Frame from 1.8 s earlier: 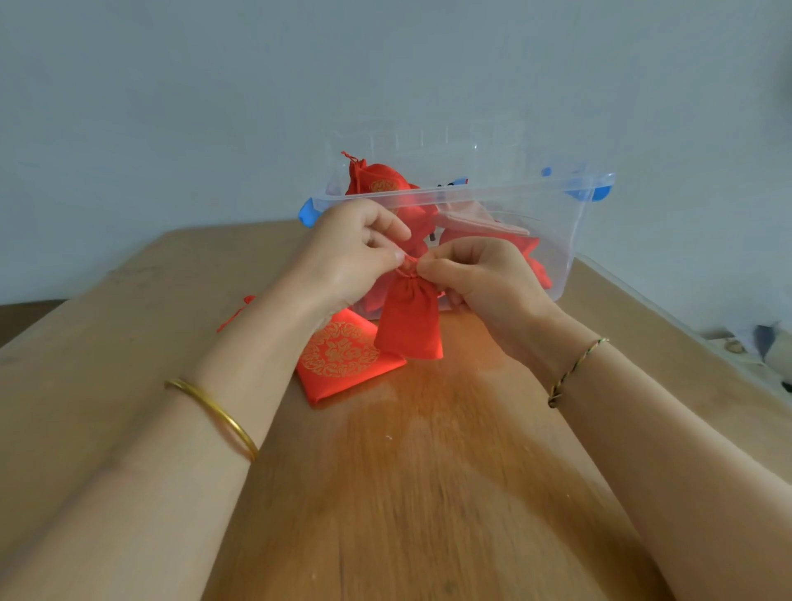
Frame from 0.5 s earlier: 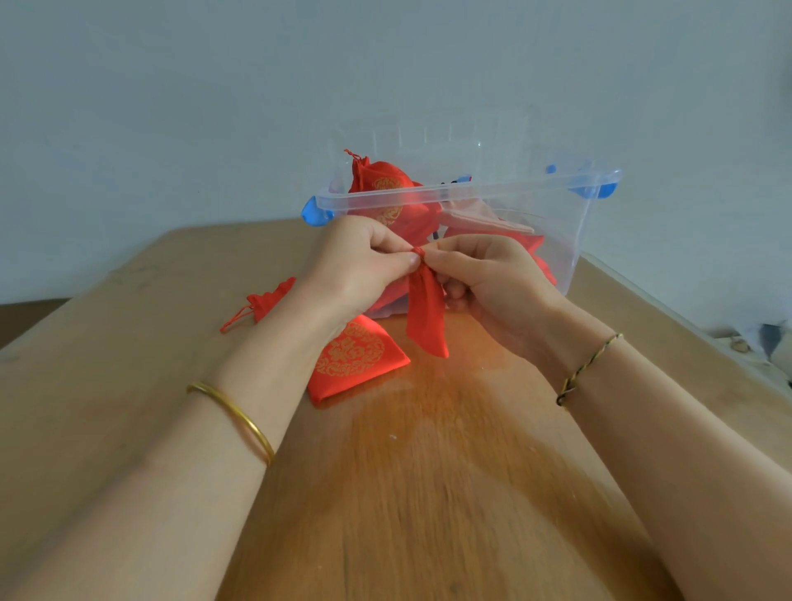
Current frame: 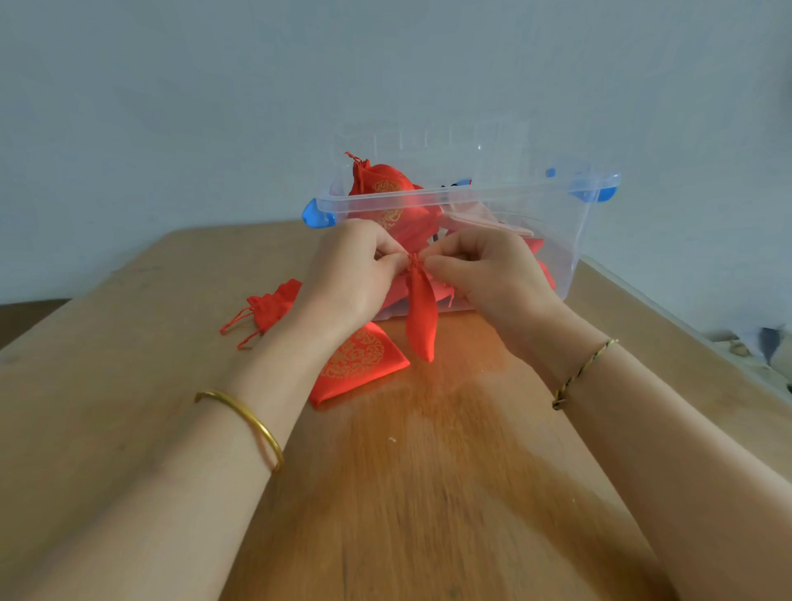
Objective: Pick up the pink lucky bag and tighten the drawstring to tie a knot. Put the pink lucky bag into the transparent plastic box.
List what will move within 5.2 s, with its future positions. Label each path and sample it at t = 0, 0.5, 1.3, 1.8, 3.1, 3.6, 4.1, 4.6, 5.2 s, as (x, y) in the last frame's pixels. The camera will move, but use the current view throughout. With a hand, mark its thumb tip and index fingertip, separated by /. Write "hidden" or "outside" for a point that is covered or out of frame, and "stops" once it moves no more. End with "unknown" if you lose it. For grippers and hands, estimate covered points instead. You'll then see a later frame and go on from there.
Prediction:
small pinkish-red drawstring bag: (421, 310) (395, 298) (458, 221) stops
flat red lucky bag with gold emblem: (353, 356) (353, 356) (352, 361) (358, 367) (434, 389) (433, 384) (406, 377) (429, 342) (458, 414)
left hand: (406, 249)/(416, 264) (374, 242)/(384, 249) (393, 346)/(378, 332) (348, 309)/(357, 303) (395, 328)/(381, 296) (336, 314)/(350, 317) (308, 291)/(311, 312) (285, 267)/(273, 273) (425, 298)/(426, 287)
right hand: (429, 265)/(417, 265) (438, 278)/(439, 283) (480, 129)/(492, 125) (378, 347)/(386, 319) (458, 287)/(441, 298) (472, 298)/(459, 298) (473, 274)/(485, 318) (513, 269)/(527, 266) (445, 220)/(436, 265)

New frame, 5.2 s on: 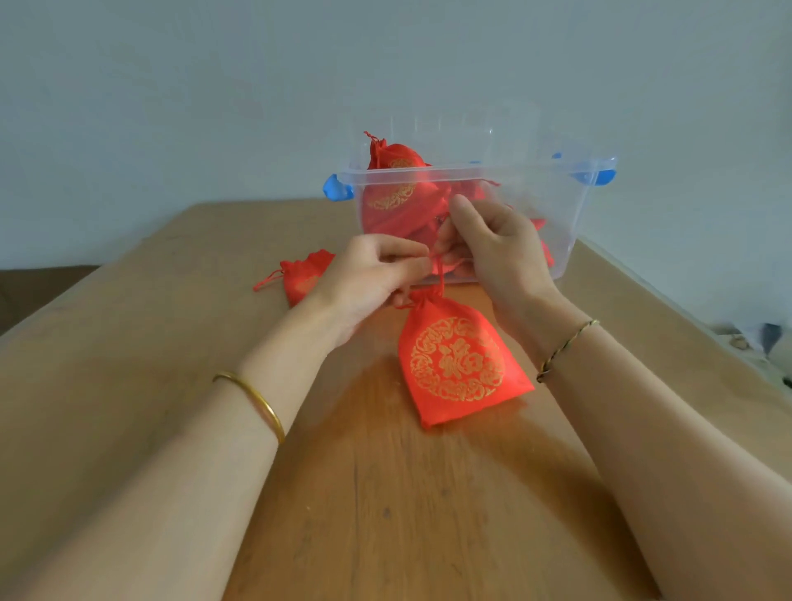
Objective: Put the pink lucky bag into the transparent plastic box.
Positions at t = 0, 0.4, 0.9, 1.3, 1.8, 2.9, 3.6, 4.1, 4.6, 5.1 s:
flat red lucky bag with gold emblem: (455, 356) (448, 361) (440, 349) (443, 342) (436, 353) (433, 367) (426, 338) (434, 337) (455, 365) (451, 361)
left hand: (432, 266)/(433, 256) (426, 270)/(433, 291) (409, 273)/(423, 271) (406, 286)/(413, 263) (395, 273)/(410, 259) (405, 269)/(420, 266) (369, 257)/(386, 274) (387, 236)/(387, 262) (431, 293)/(433, 290) (411, 282)/(413, 297)
right hand: (452, 195)/(443, 235) (455, 215)/(436, 239) (436, 266)/(439, 279) (430, 307)/(412, 271) (432, 286)/(404, 283) (430, 275)/(428, 278) (451, 270)/(446, 271) (466, 279)/(460, 283) (455, 257)/(449, 254) (432, 275)/(425, 257)

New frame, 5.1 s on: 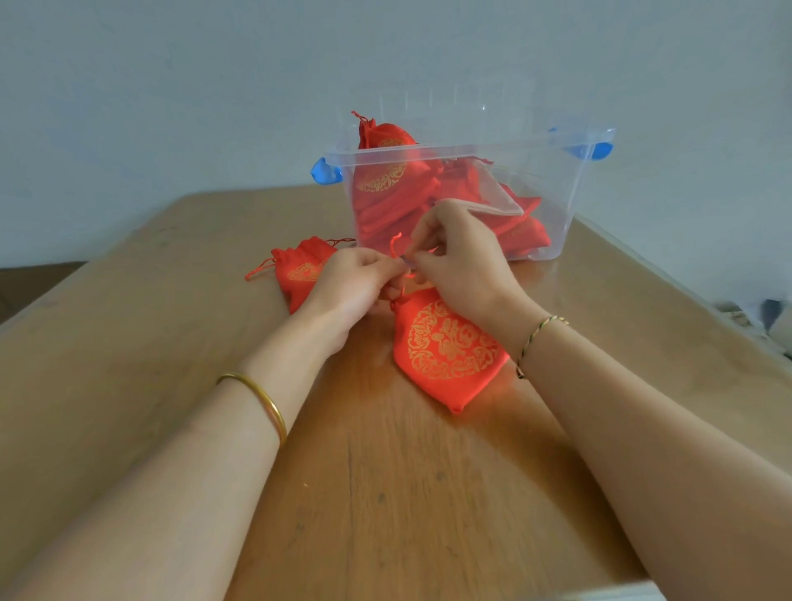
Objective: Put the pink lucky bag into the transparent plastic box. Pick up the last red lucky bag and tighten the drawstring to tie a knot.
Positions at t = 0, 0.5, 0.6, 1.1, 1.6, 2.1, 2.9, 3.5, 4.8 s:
flat red lucky bag with gold emblem: (447, 343) (444, 346) (445, 346) (437, 347) (443, 342) (384, 334) (396, 336) (401, 314) (485, 179)
plump red lucky bag with gold emblem: (303, 273) (303, 273) (303, 273) (303, 273) (303, 273) (303, 273) (303, 273) (303, 273) (367, 304)
left hand: (404, 264)/(406, 279) (394, 258)/(396, 266) (391, 260)/(393, 267) (386, 262)/(389, 265) (395, 277)/(390, 245) (402, 260)/(392, 246) (386, 254)/(392, 260) (366, 244)/(363, 245) (336, 281)/(305, 278)
right hand: (424, 256)/(417, 238) (398, 283)/(408, 265) (397, 284)/(405, 269) (390, 278)/(386, 268) (403, 272)/(403, 271) (408, 267)/(409, 271) (409, 266)/(404, 272) (406, 247)/(409, 261) (431, 249)/(408, 239)

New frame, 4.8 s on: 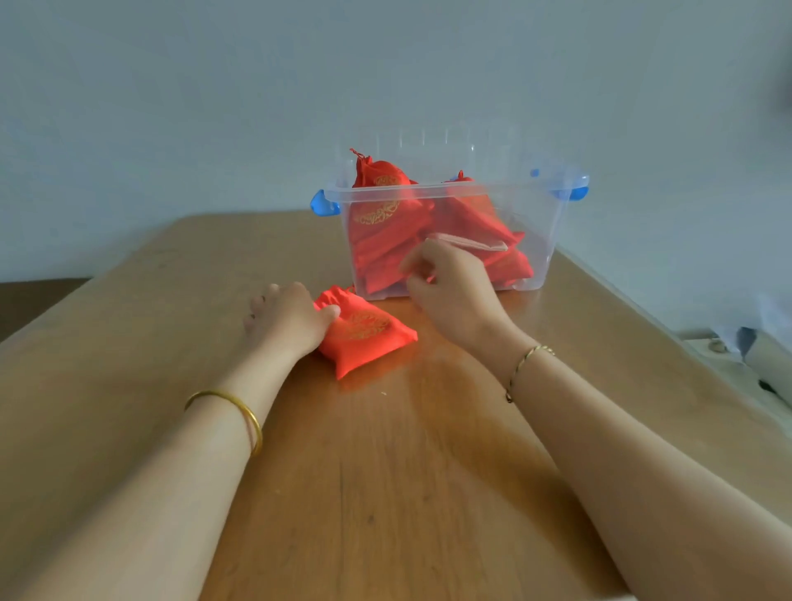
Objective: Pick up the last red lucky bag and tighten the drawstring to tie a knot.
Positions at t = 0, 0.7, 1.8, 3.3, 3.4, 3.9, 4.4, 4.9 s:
plump red lucky bag with gold emblem: (360, 331) (387, 340) (396, 344) (406, 282) (411, 274) (401, 269) (418, 289) (421, 271)
left hand: (330, 307)/(301, 303) (369, 298)/(372, 282) (329, 303)/(345, 293) (423, 168)/(425, 181) (414, 165)/(423, 177) (412, 182)/(416, 172) (414, 181)/(429, 149) (405, 168)/(416, 144)
right hand: (421, 281)/(401, 270) (431, 283)/(422, 252) (448, 264)/(438, 279) (431, 96)/(419, 149) (425, 129)/(417, 170) (411, 208)/(421, 230) (415, 199)/(404, 203) (425, 170)/(425, 185)

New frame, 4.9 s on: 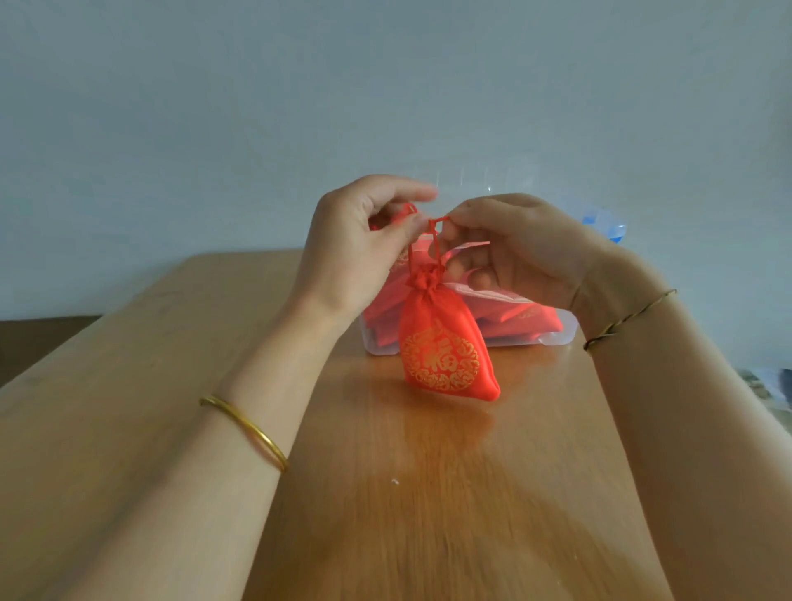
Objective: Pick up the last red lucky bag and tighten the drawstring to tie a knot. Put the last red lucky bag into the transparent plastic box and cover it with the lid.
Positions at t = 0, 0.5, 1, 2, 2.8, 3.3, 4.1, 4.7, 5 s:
plump red lucky bag with gold emblem: (442, 343) (422, 312) (439, 360) (421, 338) (430, 329) (421, 331) (447, 233) (496, 260) (496, 260)
left hand: (422, 218)/(434, 192) (346, 209)/(354, 239) (447, 246)/(436, 262) (394, 219)/(400, 233) (404, 225)/(420, 215) (391, 216)/(395, 223) (407, 163)/(422, 155) (416, 169)/(395, 164) (412, 155)/(410, 165)
right hand: (444, 219)/(444, 238) (511, 247)/(510, 273) (439, 205)/(436, 227) (400, 247)/(396, 231) (419, 229)/(447, 232) (420, 232)/(431, 238) (483, 210)/(498, 220) (533, 173)/(520, 184) (570, 143)/(541, 143)

